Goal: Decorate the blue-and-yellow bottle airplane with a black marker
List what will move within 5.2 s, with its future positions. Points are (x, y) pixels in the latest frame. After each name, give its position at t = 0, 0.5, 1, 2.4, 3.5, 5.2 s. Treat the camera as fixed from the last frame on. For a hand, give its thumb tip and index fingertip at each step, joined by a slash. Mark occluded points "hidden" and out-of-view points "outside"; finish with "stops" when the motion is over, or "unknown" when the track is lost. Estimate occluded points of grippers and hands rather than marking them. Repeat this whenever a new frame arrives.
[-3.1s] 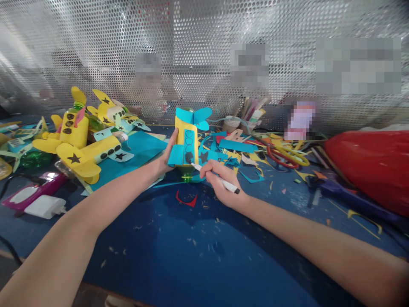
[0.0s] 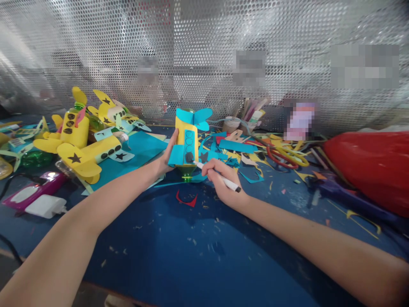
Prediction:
blue-and-yellow bottle airplane: (188, 143) (188, 143) (188, 143) (188, 143) (188, 144) (203, 143)
black marker with white barrel: (219, 177) (219, 177) (218, 176) (219, 176) (218, 175) (202, 172)
right hand: (208, 169)/(204, 178) (209, 169)/(204, 179) (209, 167)/(204, 176) (209, 169)/(205, 178) (209, 167)/(204, 175) (195, 177)/(194, 175)

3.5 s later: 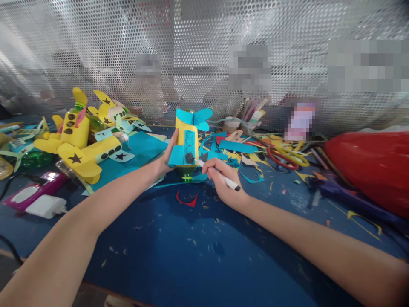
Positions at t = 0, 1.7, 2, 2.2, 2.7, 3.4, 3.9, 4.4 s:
blue-and-yellow bottle airplane: (188, 144) (203, 143) (203, 145) (208, 147) (204, 145) stops
black marker with white barrel: (219, 176) (202, 172) (235, 143) (245, 143) (239, 144) (227, 151) stops
left hand: (179, 129)/(196, 131) (196, 149)/(194, 140) (192, 145)/(183, 130) (194, 145)/(183, 135) (186, 157)/(184, 137) (183, 155)/(183, 131) (183, 155)/(184, 133) (183, 154)/(184, 134)
right hand: (209, 167)/(204, 175) (195, 177)/(194, 175) (230, 142)/(226, 138) (241, 133)/(241, 137) (236, 138)/(234, 140) (224, 147)/(221, 148) stops

